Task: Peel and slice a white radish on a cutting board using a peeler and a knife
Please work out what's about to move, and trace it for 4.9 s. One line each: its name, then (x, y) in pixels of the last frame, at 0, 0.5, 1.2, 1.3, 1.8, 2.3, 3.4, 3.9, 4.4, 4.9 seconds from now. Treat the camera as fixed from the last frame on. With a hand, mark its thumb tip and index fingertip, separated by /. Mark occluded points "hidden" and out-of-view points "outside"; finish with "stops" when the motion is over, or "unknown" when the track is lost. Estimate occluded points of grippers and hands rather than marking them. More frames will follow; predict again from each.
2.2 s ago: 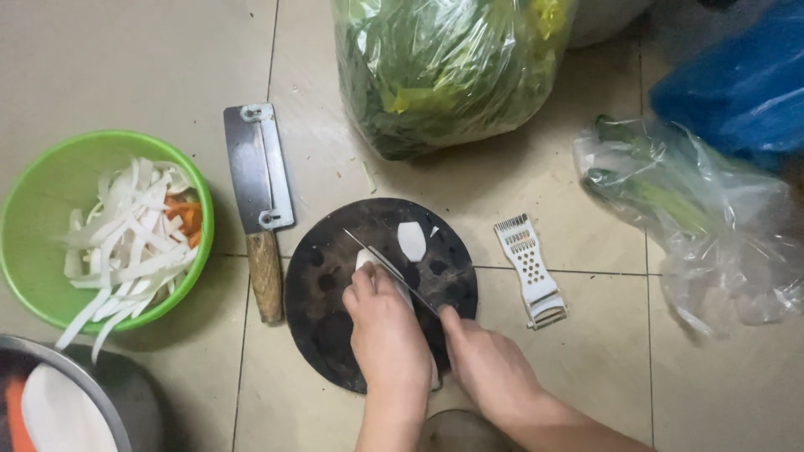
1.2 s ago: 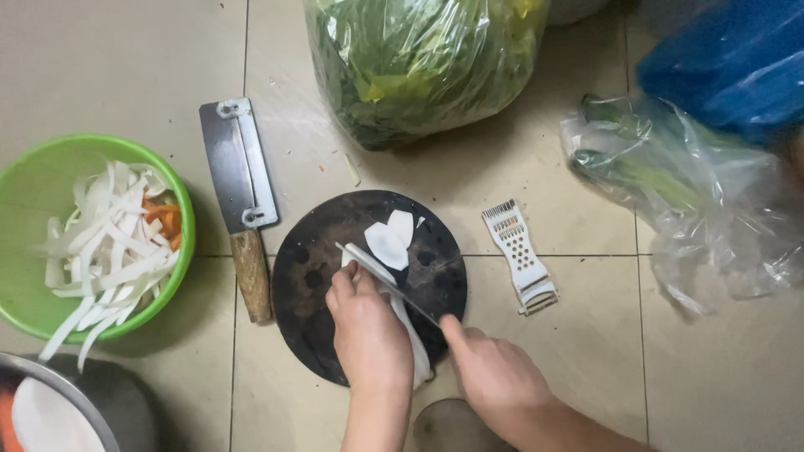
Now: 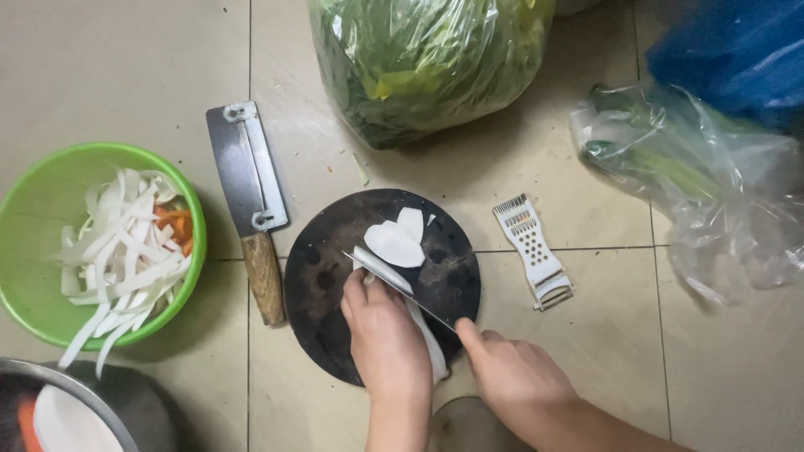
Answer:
kitchen knife with black handle: (412, 300) (390, 270) (414, 308) (413, 306) (404, 299) (406, 305) (396, 292) (417, 322) (396, 299) (416, 324)
peeled white radish being sliced: (411, 314) (397, 301) (408, 313) (406, 313) (405, 309) (403, 311) (404, 312) (402, 306) stops
left hand: (395, 299)/(375, 275) (408, 320)/(362, 273) (408, 331)/(364, 278) (406, 330)/(363, 278) (402, 326)/(355, 278) (403, 330)/(355, 280) (405, 335)/(361, 289) (418, 355)/(364, 295) (414, 350)/(364, 294) (415, 348)/(362, 296)
right hand: (479, 362)/(477, 350) (442, 321)/(444, 309) (487, 370)/(481, 355) (478, 368)/(476, 353) (469, 358)/(468, 344) (478, 364)/(466, 345) (442, 335)/(444, 325) (490, 381)/(486, 370) (449, 343)/(449, 329) (491, 382)/(484, 370)

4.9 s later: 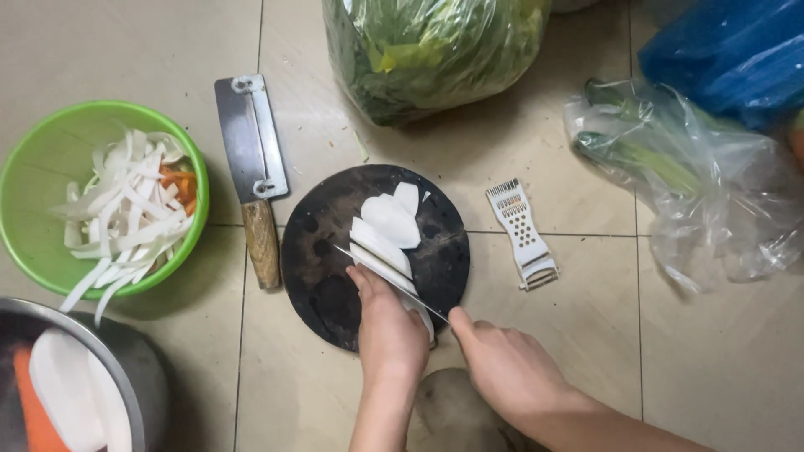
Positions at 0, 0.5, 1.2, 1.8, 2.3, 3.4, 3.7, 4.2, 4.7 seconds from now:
kitchen knife with black handle: (407, 294) (384, 271) (365, 234) (387, 271) (388, 272) (392, 276) (393, 272) (372, 253) (387, 274)
peeled white radish being sliced: (393, 274) (394, 277) (371, 246) (374, 243) stops
left hand: (406, 318)/(357, 266) (413, 323)/(359, 270) (394, 305)/(345, 249) (384, 302)/(340, 242) (386, 301)/(340, 243) (385, 298)/(341, 249) (385, 296)/(343, 248) (393, 305)/(343, 257) (383, 299)/(339, 253)
right hand: (476, 351)/(471, 340) (439, 315)/(425, 302) (409, 279)/(413, 270) (444, 328)/(448, 324) (448, 331)/(450, 324) (447, 326)/(452, 321) (443, 319)/(451, 315) (427, 297)/(418, 292) (449, 328)/(451, 318)

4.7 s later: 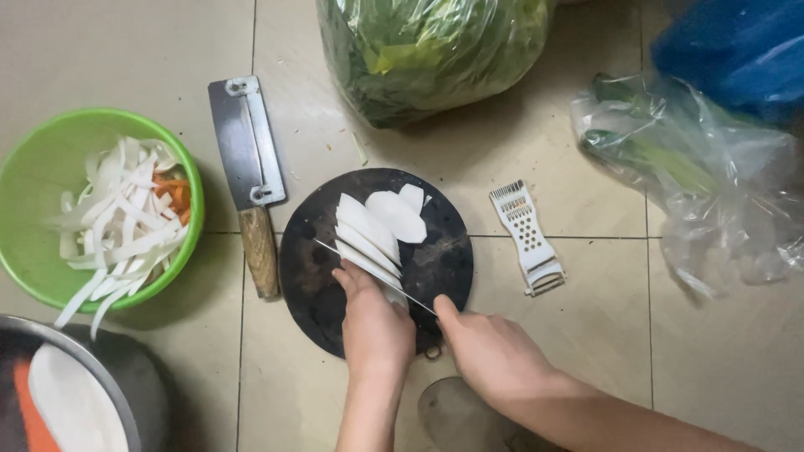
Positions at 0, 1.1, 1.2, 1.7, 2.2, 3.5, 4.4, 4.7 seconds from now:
kitchen knife with black handle: (391, 285) (392, 292) (387, 288) (374, 277) (392, 297) (400, 305) (397, 305) (379, 289)
left hand: (387, 311)/(341, 264) (387, 313)/(349, 271) (386, 313)/(347, 268) (388, 308)/(342, 271) (386, 310)/(343, 271) (384, 315)/(344, 280) stops
right hand: (455, 341)/(457, 331) (460, 340)/(462, 330) (456, 336)/(456, 326) (435, 328)/(442, 318) (459, 342)/(461, 340) (460, 351)/(471, 346) (463, 352)/(463, 341) (435, 335)/(436, 322)

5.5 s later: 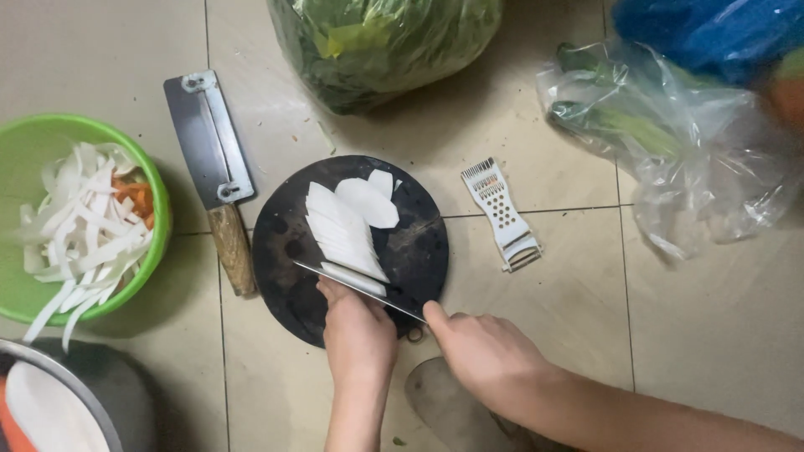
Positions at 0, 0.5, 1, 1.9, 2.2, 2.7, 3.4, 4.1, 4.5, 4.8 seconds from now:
kitchen knife with black handle: (377, 299) (359, 284) (378, 298) (358, 287) (363, 285) (379, 301) (380, 302) (368, 289) (391, 306) (380, 304)
peeled white radish being sliced: (348, 240) (346, 246) (346, 241) (343, 241) (346, 247) (334, 245) (337, 244) (334, 242) stops
left hand: (367, 307)/(326, 275) (371, 312)/(326, 282) (366, 311)/(323, 282) (365, 313)/(331, 280) (369, 311)/(343, 294) (354, 306)/(336, 290) (357, 304)/(341, 294) (352, 301)/(337, 295) stops
right hand: (449, 343)/(449, 335) (412, 316)/(413, 300) (438, 337)/(452, 333) (420, 324)/(419, 313) (408, 318)/(422, 317) (437, 337)/(454, 337) (431, 333)/(445, 333) (414, 323)/(427, 319) (440, 342)/(454, 339) (426, 340)/(438, 336)

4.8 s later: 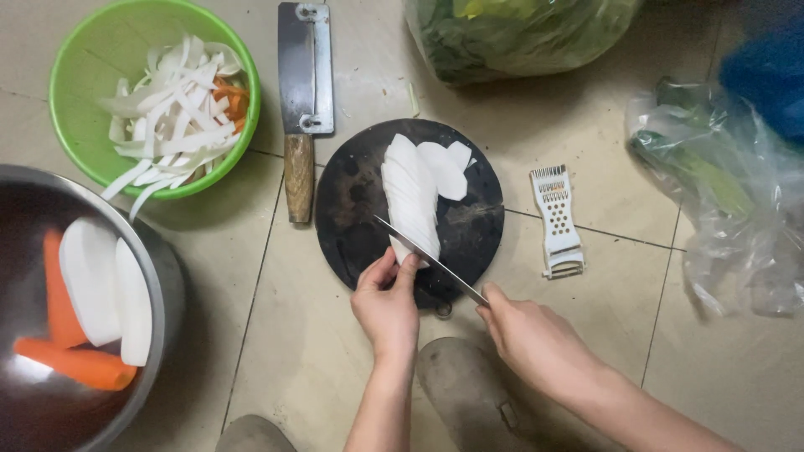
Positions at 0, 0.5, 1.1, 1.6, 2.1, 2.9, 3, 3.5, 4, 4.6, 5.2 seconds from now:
kitchen knife with black handle: (445, 269) (417, 256) (420, 258) (423, 259) (439, 270) (422, 262) (418, 260) (420, 262) (432, 265) (402, 257) (392, 254)
left hand: (412, 261)/(395, 252) (418, 261)/(387, 247) (410, 267)/(373, 247) (409, 268)/(358, 222) (406, 263)/(394, 257) (414, 265)/(392, 257) (415, 264)/(391, 256) (426, 271)/(386, 250) (396, 258)/(366, 231) (374, 263)/(365, 250) (369, 254)/(371, 250)
right hand: (484, 313)/(494, 313) (452, 297)/(455, 293) (456, 299)/(468, 299) (459, 299)/(468, 299) (477, 310)/(491, 313) (459, 302)/(461, 296) (453, 300)/(455, 294) (455, 300)/(463, 300) (454, 305)/(464, 309) (440, 302)/(433, 270) (433, 303)/(436, 296)

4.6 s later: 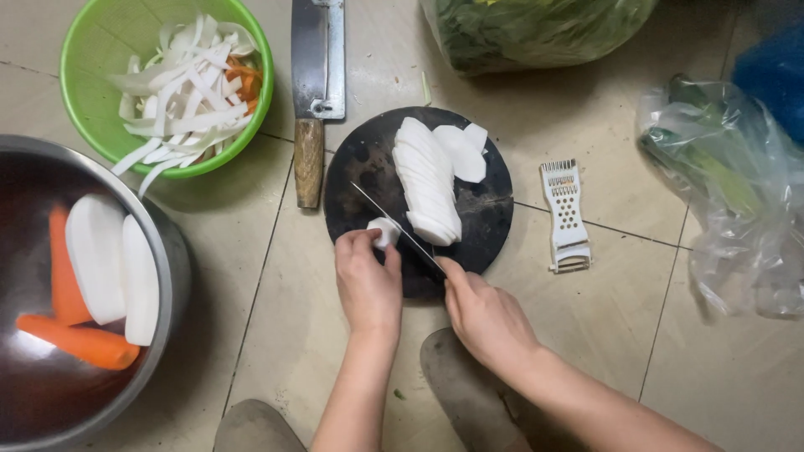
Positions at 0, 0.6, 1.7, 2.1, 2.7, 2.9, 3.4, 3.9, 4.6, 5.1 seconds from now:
kitchen knife with black handle: (415, 244) (403, 242) (403, 251) (399, 249) (395, 249) (415, 244) (418, 246) (185, 281) (184, 335) (458, 241)
small white radish end piece: (383, 232) (383, 224) (382, 231) (380, 233) (381, 234) (396, 222) (375, 230) (102, 286) (27, 352) (86, 310)
large steel bowl: (40, 289) (40, 289) (40, 289) (40, 289) (40, 289) (40, 289) (40, 289) (89, 264) (114, 330) (88, 341)
left hand: (387, 249)/(377, 236) (381, 240)/(383, 237) (378, 251)/(381, 244) (378, 254)/(382, 250) (379, 257)/(379, 251) (377, 265)/(369, 228) (313, 284)/(314, 268) (205, 297)/(210, 303) (181, 379)/(141, 314) (338, 301)/(333, 286)
right hand: (451, 290)/(446, 258) (443, 292)/(446, 285) (438, 297)/(445, 295) (435, 294)/(440, 287) (434, 292)/(437, 272) (459, 299)/(449, 258) (464, 308)/(454, 259) (270, 320)/(228, 276) (252, 358)/(216, 323) (469, 317)/(484, 286)

